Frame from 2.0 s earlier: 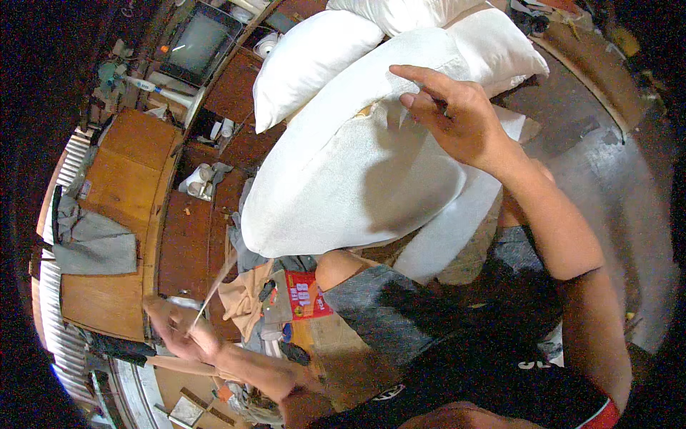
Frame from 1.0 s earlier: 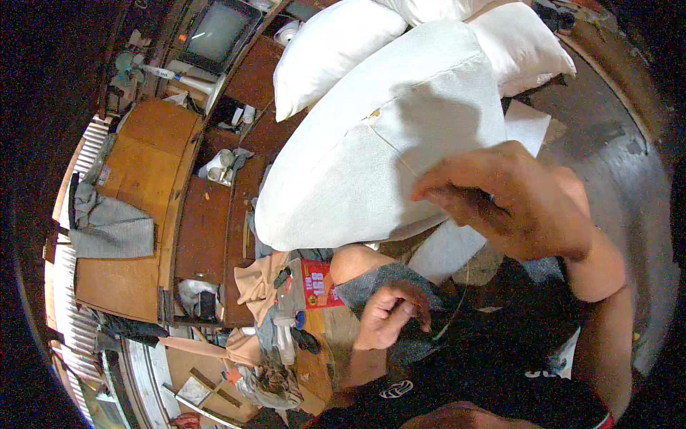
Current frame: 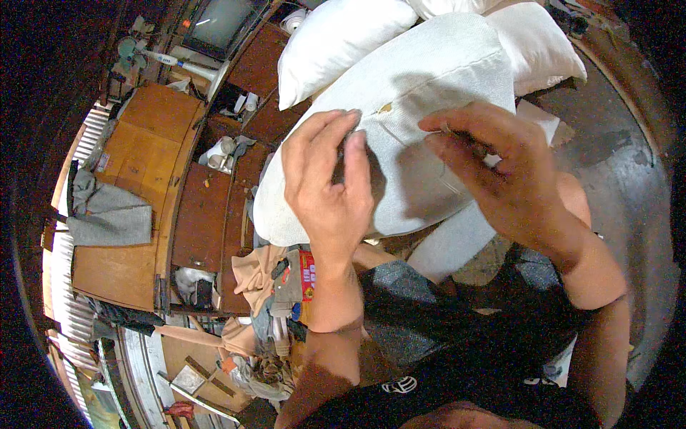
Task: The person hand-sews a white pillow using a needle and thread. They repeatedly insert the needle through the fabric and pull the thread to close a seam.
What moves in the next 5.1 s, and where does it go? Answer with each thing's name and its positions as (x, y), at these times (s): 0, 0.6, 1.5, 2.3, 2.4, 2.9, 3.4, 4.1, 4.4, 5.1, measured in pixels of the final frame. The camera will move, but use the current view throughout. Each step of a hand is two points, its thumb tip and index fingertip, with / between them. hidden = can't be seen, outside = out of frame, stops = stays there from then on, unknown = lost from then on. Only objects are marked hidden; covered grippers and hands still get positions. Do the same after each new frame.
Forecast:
sewing needle with white thread: (429, 133) (394, 124) (396, 111) (390, 114) (390, 114) (387, 115) stops
left hand: (352, 137)/(350, 119) (368, 133)/(365, 121) (377, 126)/(369, 116) (376, 130)/(368, 120) stops
right hand: (437, 151)/(426, 130) (411, 148)/(418, 136) (452, 91)/(437, 77) (436, 106)/(423, 91) (436, 107)/(422, 91) (424, 111)/(414, 95) (424, 105)/(418, 93) (424, 110)/(413, 98) (420, 103)/(412, 95) (415, 105)/(413, 89)

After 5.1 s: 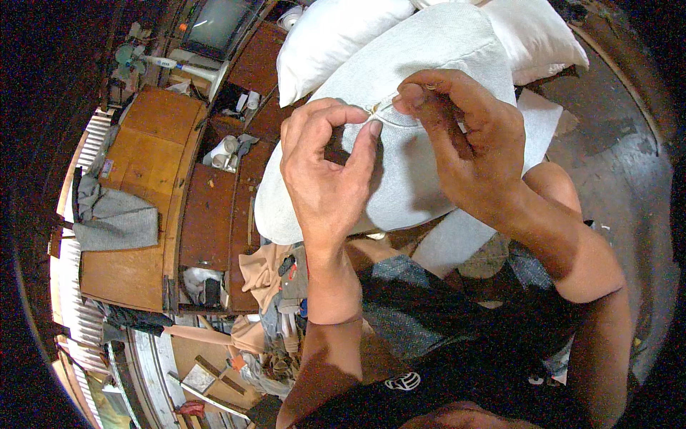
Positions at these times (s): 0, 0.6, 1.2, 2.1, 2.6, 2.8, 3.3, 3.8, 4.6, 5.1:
sewing needle with white thread: (379, 110) (380, 111) (380, 112) (380, 110) (385, 102) (382, 105) (307, 125) (212, 228) (339, 234) (375, 102)
left hand: (370, 129)/(358, 117) (369, 130)/(357, 119) (369, 128)/(361, 117) (371, 126)/(362, 113) (372, 122)/(364, 111) (367, 123)/(360, 112) (259, 161)/(255, 157) (190, 268)/(192, 266) (322, 232)/(313, 229) (359, 133)/(355, 113)
right hand: (408, 99)/(406, 82) (414, 83)/(401, 85) (413, 82)/(402, 87) (410, 84)/(401, 83) (420, 76)/(402, 89) (409, 78)/(394, 91) (426, 77)/(416, 67) (424, 80)/(408, 59) (375, 262)/(343, 239) (437, 91)/(419, 75)

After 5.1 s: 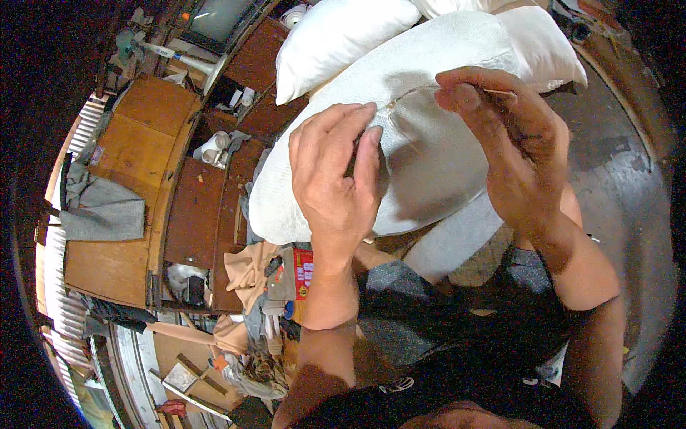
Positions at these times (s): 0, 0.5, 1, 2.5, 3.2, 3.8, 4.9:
sewing needle with white thread: (392, 103) (394, 104) (393, 109) (382, 110) (382, 114) (381, 116) (388, 118)
left hand: (370, 134)/(369, 112) (374, 133)/(376, 120) (373, 140)/(377, 129) (360, 107)/(358, 108) (370, 135)/(365, 116) (371, 137)/(365, 121) (379, 135)/(373, 121)
right hand: (457, 97)/(439, 80) (444, 97)/(428, 79) (442, 101)/(427, 81) (439, 105)/(426, 84) (424, 117)/(416, 96) (424, 123)/(413, 103) (419, 120)/(411, 106)

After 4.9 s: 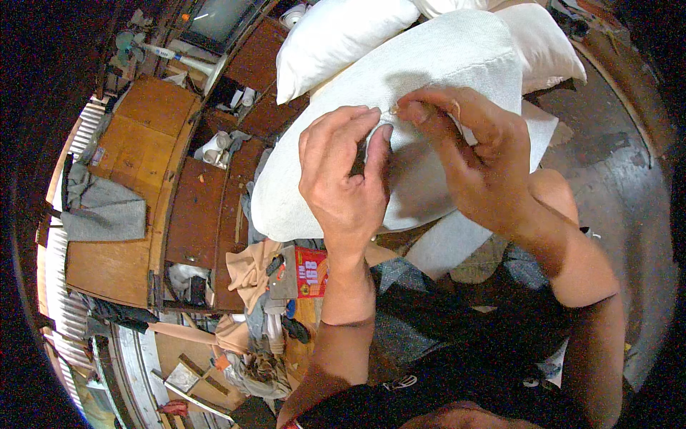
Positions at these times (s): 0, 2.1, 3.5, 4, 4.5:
right hand: (419, 116)/(411, 102) (430, 113)/(423, 95) (431, 104)/(420, 95) (428, 96)/(411, 97) (434, 87)/(412, 95)

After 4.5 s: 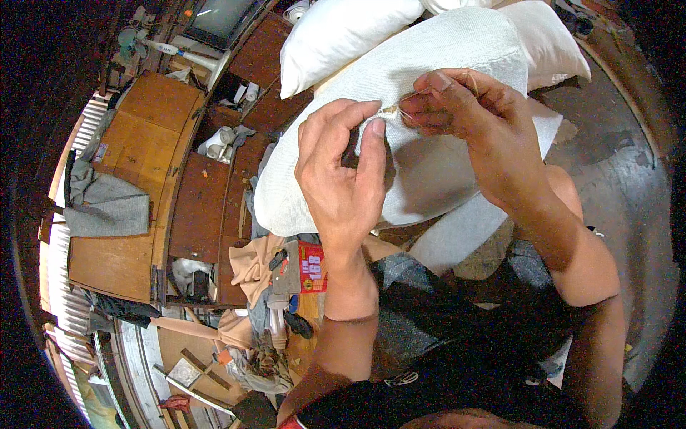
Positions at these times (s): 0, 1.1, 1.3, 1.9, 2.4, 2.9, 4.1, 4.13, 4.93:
sewing needle with white thread: (390, 107) (236, 217) (306, 258) (384, 196) (332, 137) (283, 145) (375, 114) (377, 111) (372, 106)
left hand: (373, 125)/(371, 107) (176, 263)/(178, 248) (228, 292)/(224, 279) (347, 225)/(374, 209) (321, 165)/(340, 152) (245, 166)/(262, 164) (360, 130)/(360, 119) (364, 127)/(362, 115) (360, 118)/(355, 110)
right hand: (437, 80)/(415, 88) (428, 92)/(414, 63) (435, 87)/(425, 59) (393, 222)/(395, 210) (417, 107)/(395, 63) (416, 109)/(396, 77) (419, 107)/(399, 72) (419, 107)/(400, 73) (409, 114)/(403, 100)

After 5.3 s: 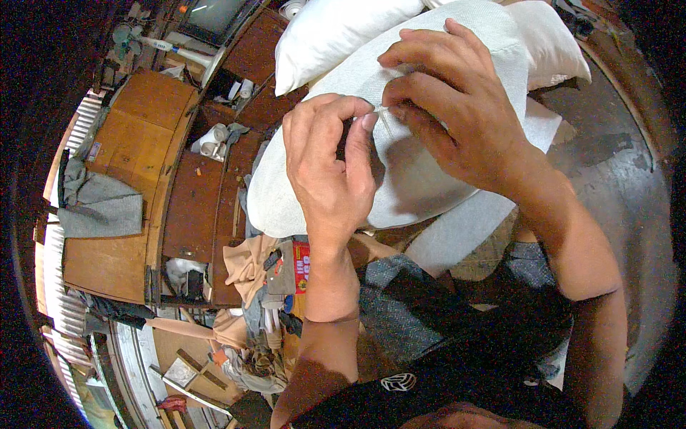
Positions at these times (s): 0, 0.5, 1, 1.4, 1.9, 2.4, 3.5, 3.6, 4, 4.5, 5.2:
sewing needle with white thread: (379, 112) (365, 110) (354, 117) (383, 112) (397, 109) (401, 136) (367, 93) (373, 95) (376, 101) (389, 89) (397, 91)
left hand: (361, 119)/(363, 111) (357, 119)/(350, 108) (348, 123)/(344, 113) (357, 124)/(350, 110) (373, 122)/(361, 110) (362, 117)/(354, 102) (362, 114)/(354, 100) (367, 120)/(358, 104) (379, 126)/(365, 117) (375, 124)/(371, 102) (387, 135)/(384, 114)
right hand: (402, 110)/(396, 98) (403, 105)/(397, 95) (406, 132)/(413, 110) (410, 143)/(406, 142) (460, 130)/(429, 128) (516, 248)/(493, 241) (400, 104)/(394, 82) (401, 100)/(397, 83) (411, 101)/(404, 92) (412, 92)/(407, 83) (414, 53)/(417, 48)

